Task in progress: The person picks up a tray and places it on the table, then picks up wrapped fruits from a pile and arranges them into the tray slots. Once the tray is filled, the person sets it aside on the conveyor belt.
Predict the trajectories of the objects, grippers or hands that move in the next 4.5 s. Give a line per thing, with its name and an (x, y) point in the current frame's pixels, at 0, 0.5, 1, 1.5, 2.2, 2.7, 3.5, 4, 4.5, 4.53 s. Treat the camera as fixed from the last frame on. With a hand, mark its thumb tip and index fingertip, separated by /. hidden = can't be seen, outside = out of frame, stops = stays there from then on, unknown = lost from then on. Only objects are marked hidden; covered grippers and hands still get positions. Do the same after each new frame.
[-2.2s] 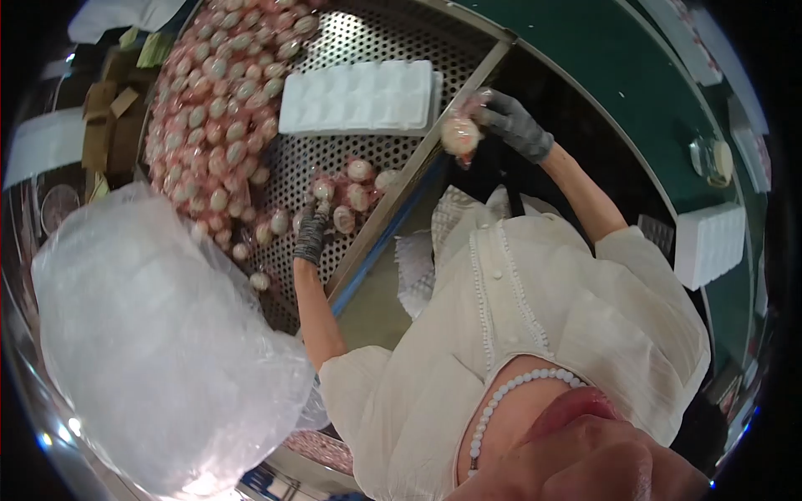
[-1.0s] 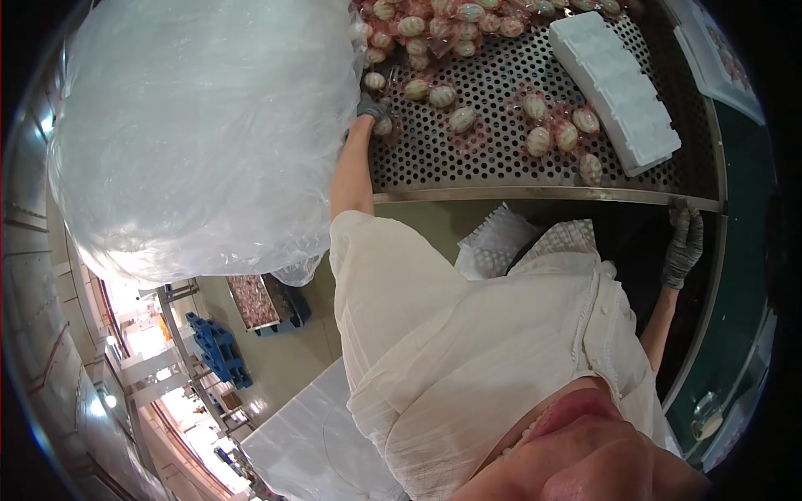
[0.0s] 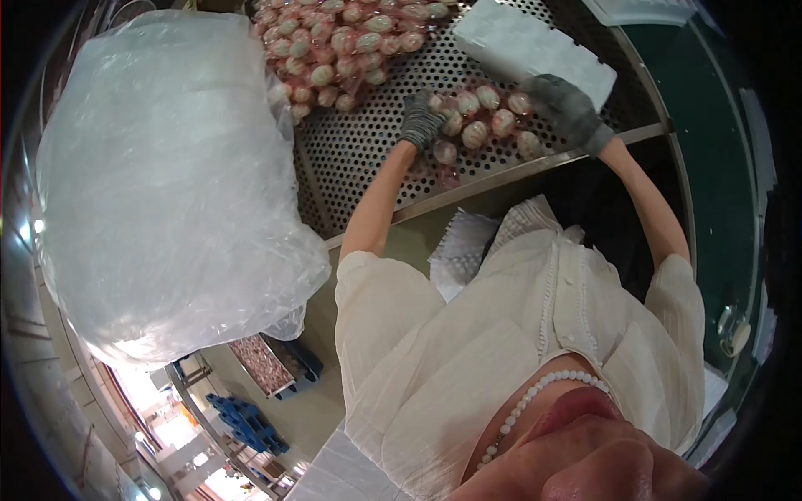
white foam tray: (533, 53) (533, 53) (530, 40) (544, 52) (509, 41) (503, 22) (543, 50) stops
wrapped egg-shaped fruit: hidden (475, 100) (605, 38) (616, 55) (582, 85) (580, 78) (600, 92) (583, 92) stops
wrapped egg-shaped fruit: (445, 153) (399, 146) stops
left hand: (445, 112)/(428, 90) (458, 55)/(451, 43) (594, 115)/(586, 79) (534, 120)/(543, 101) (526, 83)/(513, 67) (532, 86)/(523, 65) (575, 109)/(570, 80) (563, 98)/(566, 82) stops
right hand: (536, 101)/(526, 84) (481, 109)/(475, 87) (617, 35)/(589, 32) (630, 47)/(608, 43) (571, 95)/(575, 83) (567, 86)/(574, 72) (597, 93)/(594, 74) (595, 103)/(585, 81) (596, 97)/(589, 89) (594, 99)/(588, 89)

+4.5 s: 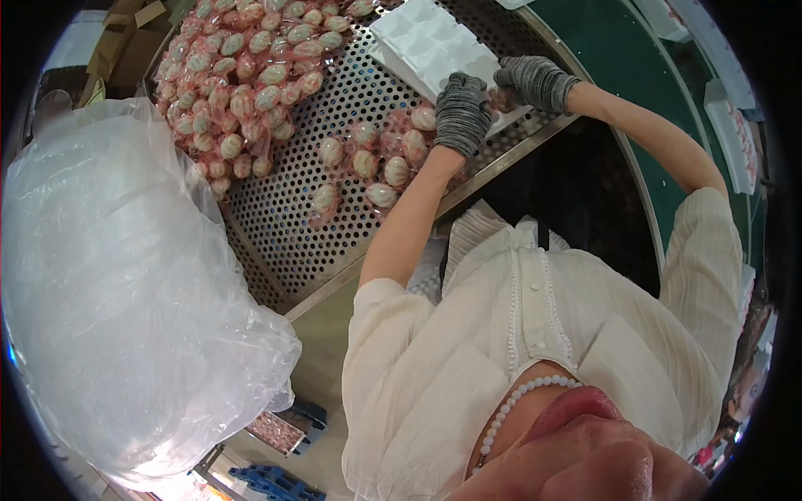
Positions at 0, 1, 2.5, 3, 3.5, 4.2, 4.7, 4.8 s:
wrapped egg-shaped fruit: hidden hidden (479, 66) (489, 48) (491, 68) (492, 69) stops
left hand: (484, 106)/(483, 89) (503, 126)/(501, 100) (468, 100)/(438, 63) (458, 54)/(463, 46) (468, 66)/(464, 54) (470, 66)/(464, 61) stops
right hand: (513, 93)/(504, 85) (498, 97)/(503, 88) (483, 61)/(466, 60) (493, 66)/(489, 26) (490, 72)/(484, 50) (498, 80)/(490, 50) (508, 85)/(501, 57) (505, 88)/(498, 59)

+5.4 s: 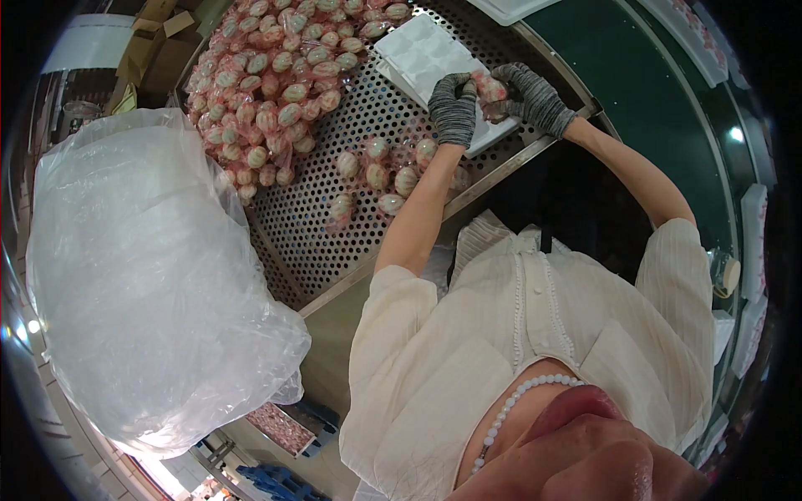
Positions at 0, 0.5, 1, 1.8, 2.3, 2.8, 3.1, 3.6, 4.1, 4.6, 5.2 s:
wrapped egg-shaped fruit: (491, 89) (489, 88) (478, 85) (466, 84) (489, 118) stops
wrapped egg-shaped fruit: (459, 179) (459, 179) (459, 179) (459, 179) (459, 179) (448, 156) (414, 113) (486, 100) (485, 128) (488, 123) (472, 98)
left hand: (469, 86)/(466, 80) (477, 99)/(473, 90) (468, 94)/(464, 84) (473, 103)/(470, 93) (439, 114)/(439, 105) (445, 156)/(453, 145) (409, 115)/(404, 98) (464, 111)/(447, 83) (466, 131)/(465, 122) (468, 126)/(467, 117) (477, 128)/(448, 90)
right hand: (501, 103)/(499, 73) (504, 87)/(492, 73) (483, 82)/(485, 72) (484, 85)/(482, 79) (484, 82)/(483, 71) (492, 83)/(491, 73) (457, 105)/(448, 90) (484, 108)/(477, 81) (491, 136)/(473, 114) (491, 124)/(482, 109) (476, 105)/(467, 77)

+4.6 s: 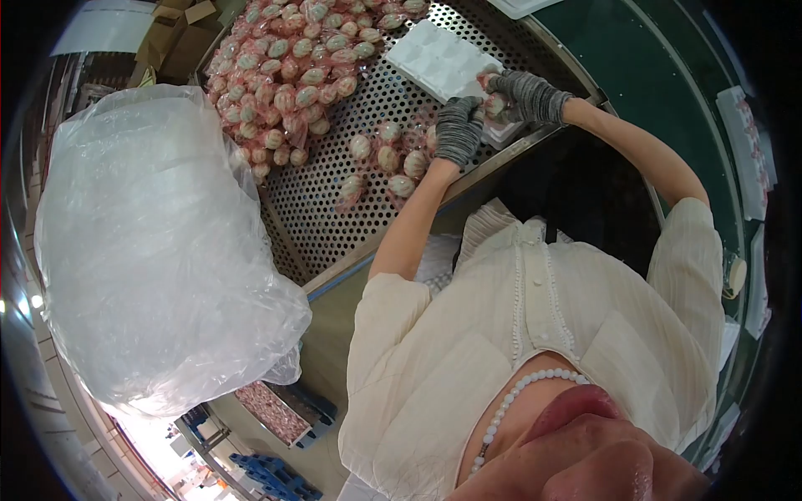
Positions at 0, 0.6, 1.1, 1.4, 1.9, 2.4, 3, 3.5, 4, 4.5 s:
white foam tray: (459, 78) (457, 56) (452, 49) (453, 47) (452, 45) (461, 43) (466, 42) (471, 42) (472, 44) (475, 52)
wrapped egg-shaped fruit: (495, 106) (481, 82) (467, 81) (473, 82) (476, 79) (471, 84) (475, 79) (477, 81) stops
left hand: (477, 111)/(476, 102) (486, 113)/(459, 76) (471, 109)/(450, 81) (471, 108)/(454, 82) (472, 107)/(458, 83) (472, 106)/(461, 84) (469, 109)/(463, 85) (468, 106)/(463, 87) (472, 102)/(468, 89) (447, 107)/(445, 98)
right hand: (499, 109)/(490, 94) (485, 90)/(477, 64) (477, 85)/(468, 59) (476, 85)/(478, 73) (486, 90)/(478, 67) (480, 89)/(473, 74) (488, 86)/(476, 70) (483, 79)/(480, 69) (480, 86)/(478, 75) (475, 86)/(477, 83)

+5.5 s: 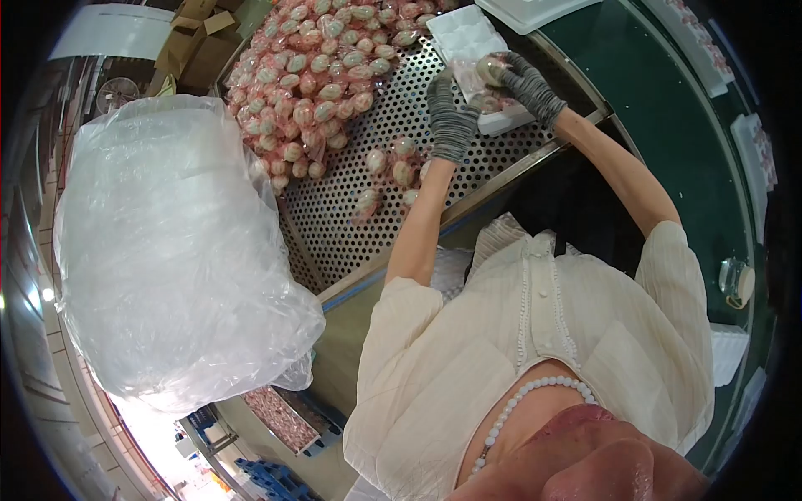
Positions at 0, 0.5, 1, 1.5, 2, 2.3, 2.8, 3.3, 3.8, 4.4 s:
white foam tray: (479, 66) (479, 66) (479, 66) (479, 66) (479, 66) (479, 66) (479, 66) (479, 66) (464, 110) (468, 109)
wrapped egg-shaped fruit: (491, 70) (487, 83) (481, 73) (474, 73) (469, 76) (473, 76) (475, 94) (476, 112) (478, 131) (478, 131)
wrapped egg-shaped fruit: hidden hidden hidden hidden hidden hidden hidden hidden (407, 147) (436, 106)
left hand: (469, 93)/(460, 76) (463, 86)/(470, 78) (463, 79)/(464, 73) (464, 86)/(462, 73) (462, 88)/(461, 74) (465, 88)/(463, 77) (475, 95)/(469, 83) (477, 99)/(469, 90) (415, 155)/(399, 137) (424, 110)/(425, 102)
right hand: (492, 74)/(489, 64) (488, 100)/(483, 60) (481, 83)/(482, 63) (478, 87)/(472, 62) (476, 83)/(469, 65) (479, 81)/(474, 70) (480, 75)/(477, 71) (480, 84)/(478, 76) (482, 118)/(482, 111) (479, 121)/(477, 104)

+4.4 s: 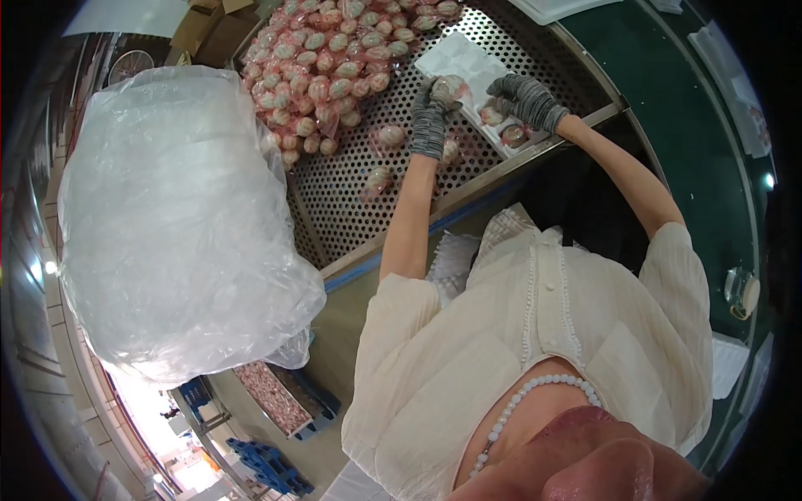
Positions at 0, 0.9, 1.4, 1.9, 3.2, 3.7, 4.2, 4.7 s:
wrapped egg-shaped fruit: (452, 86) (497, 67) (501, 57) (499, 67) (497, 81) stops
wrapped egg-shaped fruit: (440, 94) (473, 65) (487, 77) (483, 77) hidden hidden hidden hidden
wrapped egg-shaped fruit: hidden (424, 133) (424, 133) (424, 133) (424, 133) (424, 133) (424, 125) (424, 116)
left hand: (440, 89)/(441, 82) (479, 70)/(465, 52) (483, 70)/(472, 59) (484, 77)/(478, 63) (478, 81)/(478, 70) (480, 120)/(480, 112) (443, 111)/(438, 106) (409, 115)/(407, 118)
right hand: (494, 104)/(493, 88) (491, 66)/(493, 49) (498, 59)/(507, 48) (494, 67)/(509, 56) (497, 80)/(499, 74) (504, 107)/(502, 104) (490, 102)/(495, 102) (499, 103)/(496, 90)

